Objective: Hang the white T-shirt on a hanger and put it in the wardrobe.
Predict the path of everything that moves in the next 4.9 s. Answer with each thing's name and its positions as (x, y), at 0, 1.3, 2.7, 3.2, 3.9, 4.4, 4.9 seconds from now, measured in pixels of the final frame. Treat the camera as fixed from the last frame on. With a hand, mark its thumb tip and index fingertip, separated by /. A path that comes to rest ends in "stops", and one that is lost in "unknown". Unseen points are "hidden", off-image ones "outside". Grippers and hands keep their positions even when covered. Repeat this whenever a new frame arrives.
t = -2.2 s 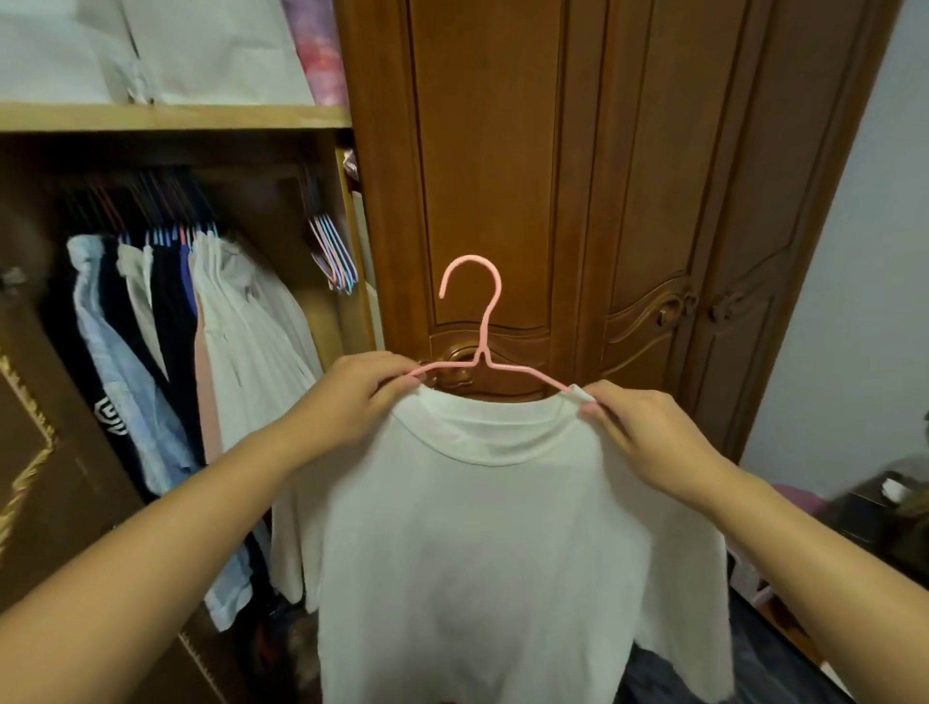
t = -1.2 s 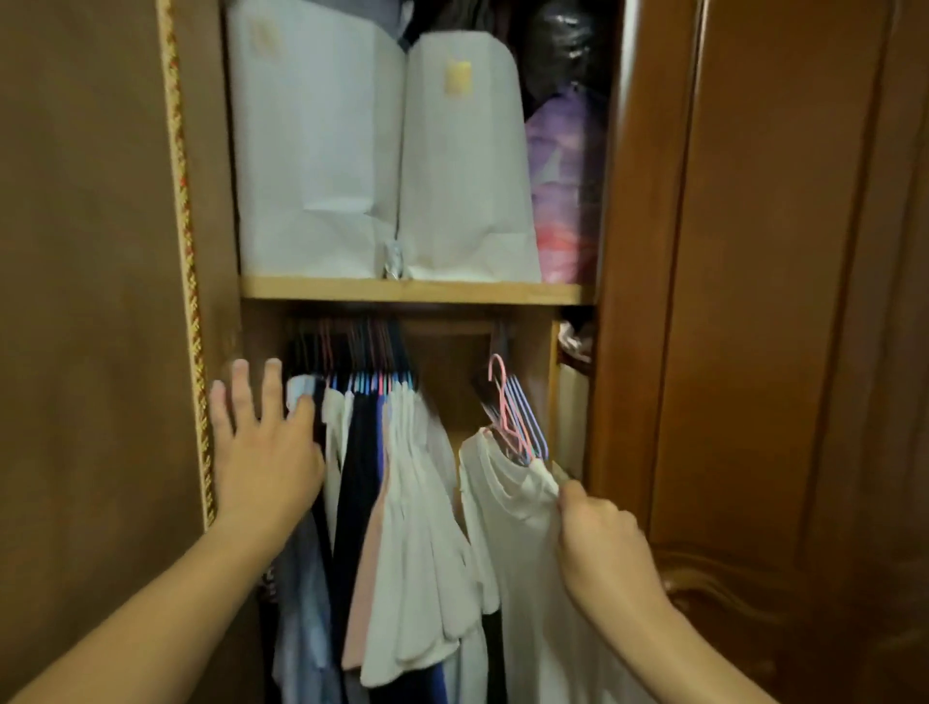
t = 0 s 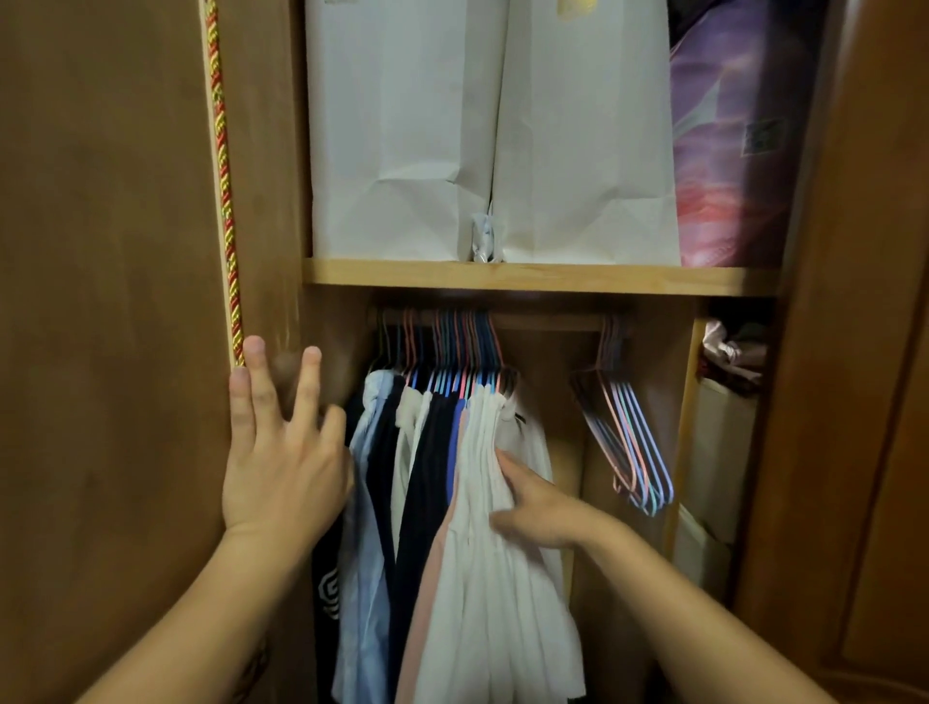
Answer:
plain white T-shirt: (537, 573) (544, 554) hidden hidden hidden hidden hidden
left hand: (335, 439)/(312, 440) (475, 650)/(475, 619) outside outside unknown
right hand: (488, 514)/(479, 443) outside unknown

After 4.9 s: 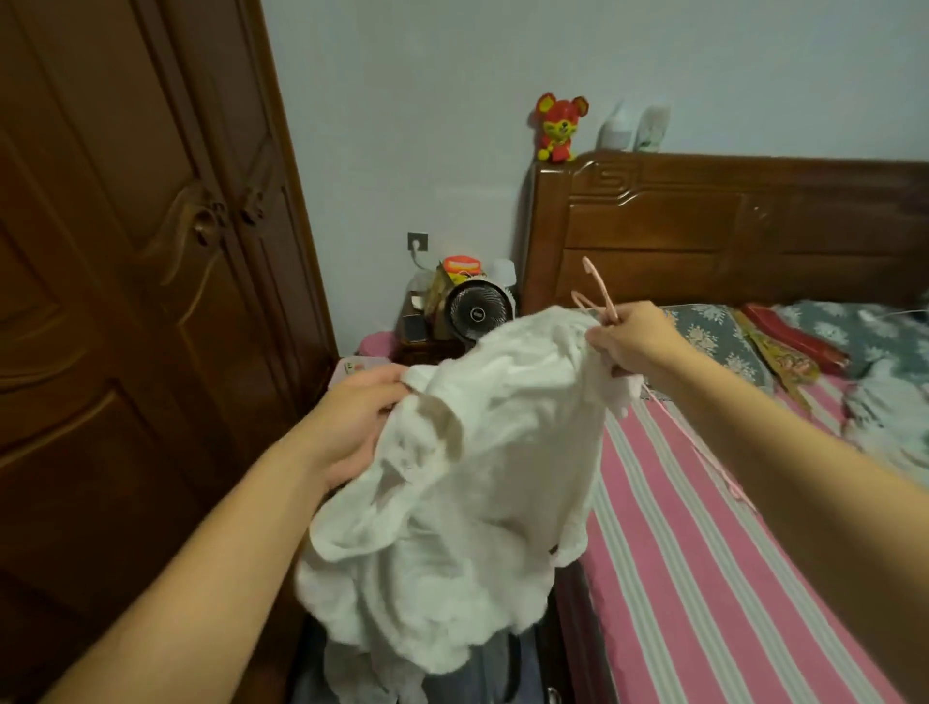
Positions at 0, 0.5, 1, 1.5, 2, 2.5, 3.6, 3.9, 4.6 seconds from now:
pink hanger: (631, 363) (524, 419) (492, 363) (629, 380) (612, 428) (651, 524) (635, 411) (572, 371) (358, 381)
white T-shirt with small Titanic logo: (464, 501) (397, 521) (488, 534) (496, 480) (492, 526) (462, 570) (563, 589) (515, 582) (430, 563)
left hand: (407, 403)/(430, 384) (407, 383)/(423, 382) (435, 343)/(458, 350) (381, 343)/(381, 349) (390, 409)/(418, 344) (445, 503)/(464, 425) (628, 389)/(601, 406) (569, 343)/(558, 363) (333, 370)/(338, 364)
right hand: (590, 333)/(587, 341) (482, 413)/(482, 407) (456, 374)/(467, 351) (595, 370)/(602, 358) (569, 423)/(594, 410) (663, 494)/(671, 531) (723, 421)/(710, 436) (549, 501)/(545, 486) (518, 388)/(538, 403)

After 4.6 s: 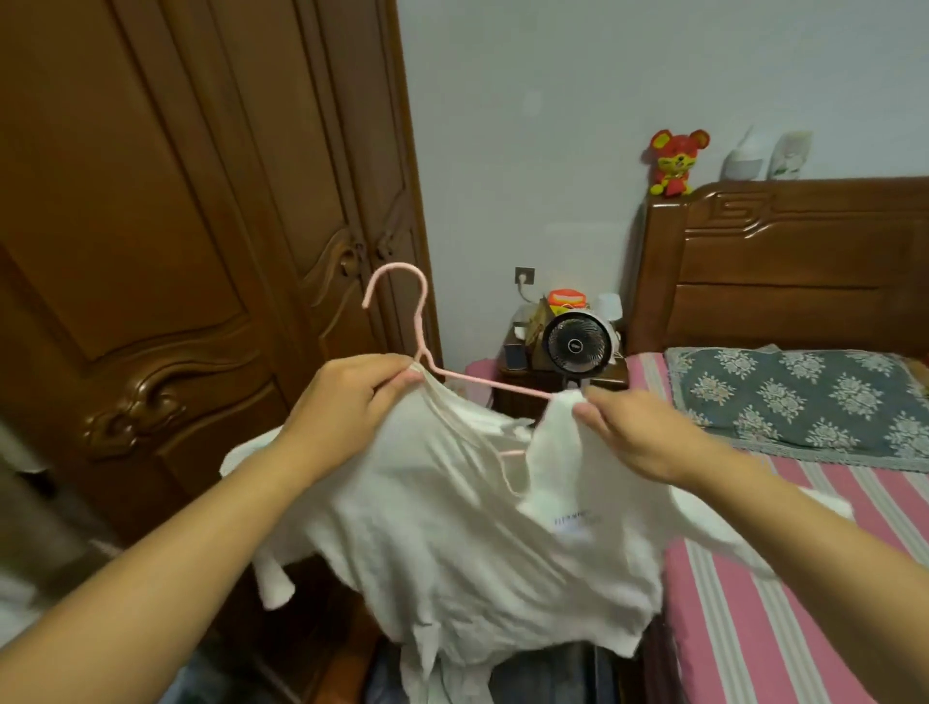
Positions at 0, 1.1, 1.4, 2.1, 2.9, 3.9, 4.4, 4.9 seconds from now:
pink hanger: (431, 380) (339, 320) (277, 306) (241, 313) (202, 313) outside outside outside
white T-shirt with small Titanic logo: (472, 537) (352, 494) (328, 462) (294, 513) (269, 542) (179, 542) (33, 505) outside
left hand: (412, 368)/(418, 366) (240, 310)/(238, 326) (168, 331)/(172, 322) (170, 342)/(146, 331) (131, 349)/(102, 334) outside unknown
right hand: (566, 400)/(592, 420) (450, 356)/(450, 327) (467, 320)/(477, 318) (351, 245)/(366, 282) (334, 311)/(334, 329) (146, 340)/(126, 350) outside outside

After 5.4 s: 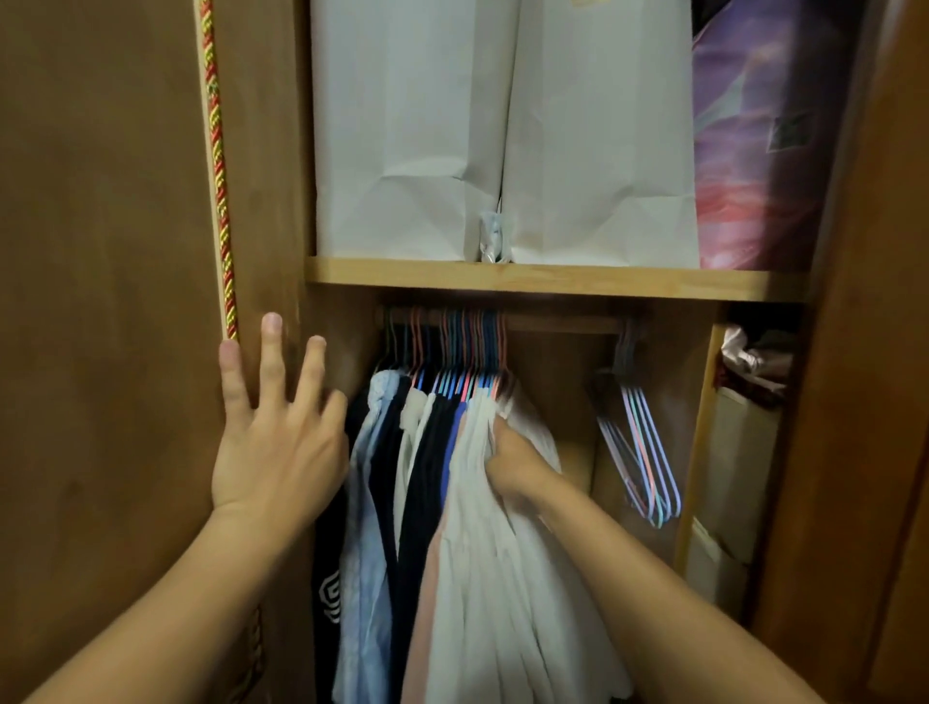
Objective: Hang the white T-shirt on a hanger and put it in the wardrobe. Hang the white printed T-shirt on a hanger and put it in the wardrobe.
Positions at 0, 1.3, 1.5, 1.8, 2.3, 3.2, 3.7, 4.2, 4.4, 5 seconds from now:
white T-shirt with small Titanic logo: (559, 566) (547, 476) (547, 476) (547, 476) hidden hidden hidden hidden hidden hidden
light blue hanger: hidden (594, 410) (589, 456) outside hidden hidden hidden hidden hidden hidden
left hand: (327, 428)/(307, 419) (316, 435)/(297, 433) (356, 457)/(345, 439) outside unknown
right hand: (492, 459)/(480, 406) (606, 440)/(606, 451) (621, 563)/(625, 577) outside unknown

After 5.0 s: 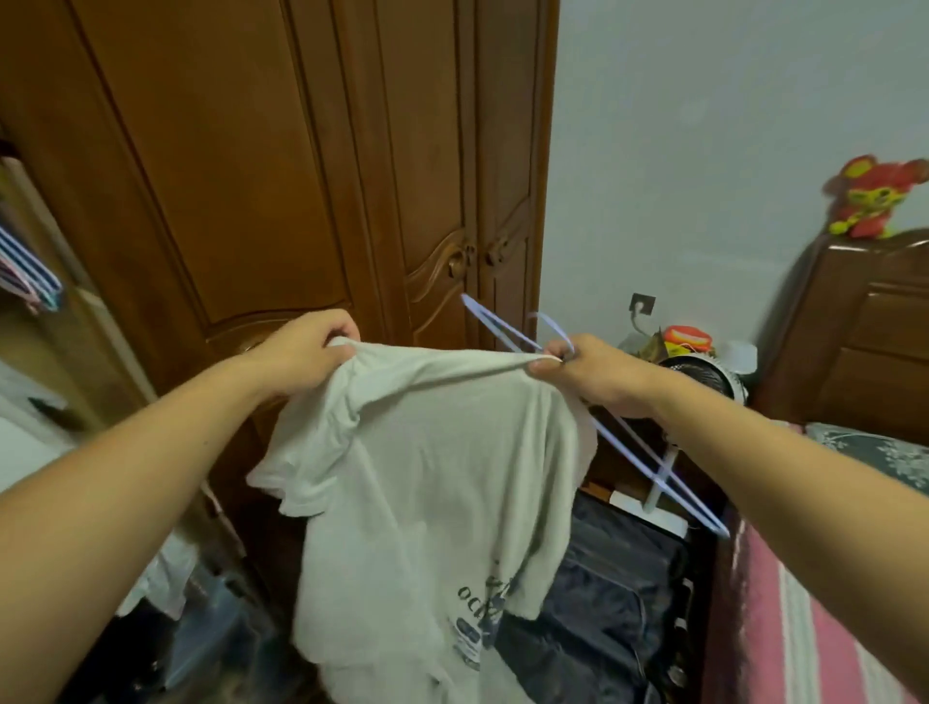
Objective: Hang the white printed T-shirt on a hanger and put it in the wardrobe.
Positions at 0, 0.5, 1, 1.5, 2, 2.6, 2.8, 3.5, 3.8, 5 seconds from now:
light blue hanger: (588, 399) (536, 381) (681, 392) (732, 445) (748, 453) (642, 440) (621, 425) (522, 402) (545, 409) (720, 507)
white T-shirt with blue ocean print: (436, 501) (490, 543) (516, 463) (484, 478) (604, 505) (493, 542) (428, 547) (463, 536) (483, 524) (550, 587)
left hand: (348, 345)/(356, 351) (481, 504)/(465, 483) (418, 393)/(430, 389) (487, 344)/(479, 309) (549, 337)/(562, 352) (534, 388)/(506, 421) (499, 400)/(466, 421) (490, 357)/(484, 357) (497, 359)/(471, 358) (459, 531)/(459, 536)
right hand: (527, 362)/(547, 382) (510, 308)/(502, 313) (651, 321)/(651, 320) (641, 361)/(640, 362) (647, 367)/(651, 381) (628, 403)/(638, 451) (576, 404)/(567, 412) (475, 376)/(472, 367) (515, 375)/(495, 366) (681, 420)/(689, 448)

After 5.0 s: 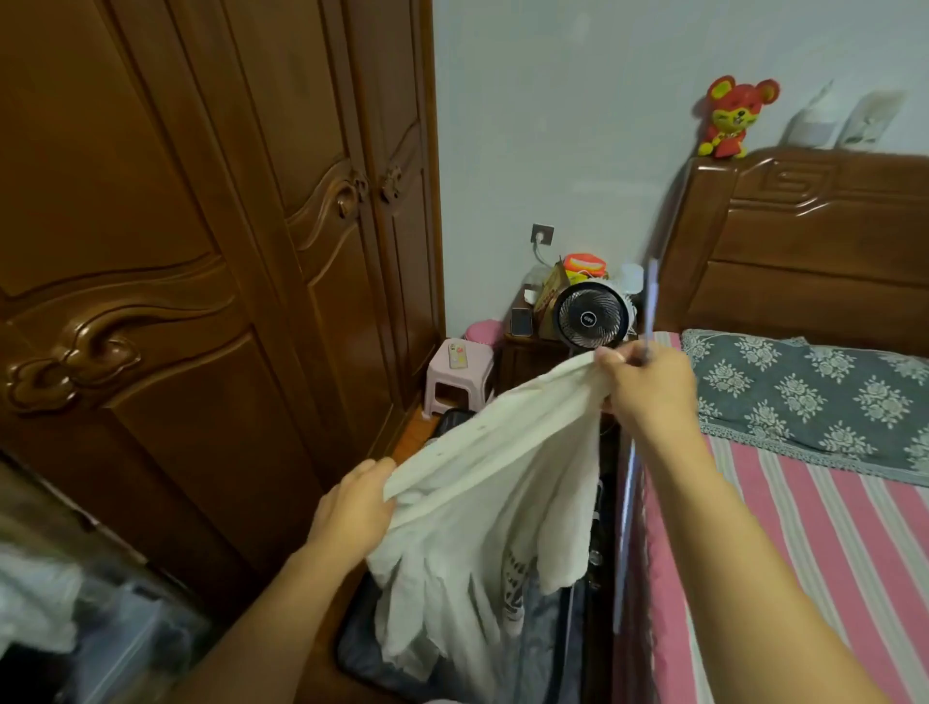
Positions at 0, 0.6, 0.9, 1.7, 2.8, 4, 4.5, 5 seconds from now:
light blue hanger: (636, 421) (668, 531) (641, 557) (596, 395) (397, 379) (376, 329) (194, 378) outside
white T-shirt with blue ocean print: (486, 523) (483, 592) (467, 608) (525, 517) (457, 537) (451, 532) (262, 587) (71, 614)
left hand: (389, 490)/(389, 496) (396, 486)/(445, 461) (420, 520)/(461, 469) (580, 382)/(591, 335) (327, 379)/(368, 339) (318, 343)/(302, 379) (77, 421)/(109, 408) outside
right hand: (596, 344)/(605, 370) (623, 498)/(620, 478) (653, 533)/(659, 558) (580, 374)/(588, 372) (602, 391)/(563, 379) (581, 332)/(590, 270) (369, 374)/(396, 392) (166, 302)/(219, 321)

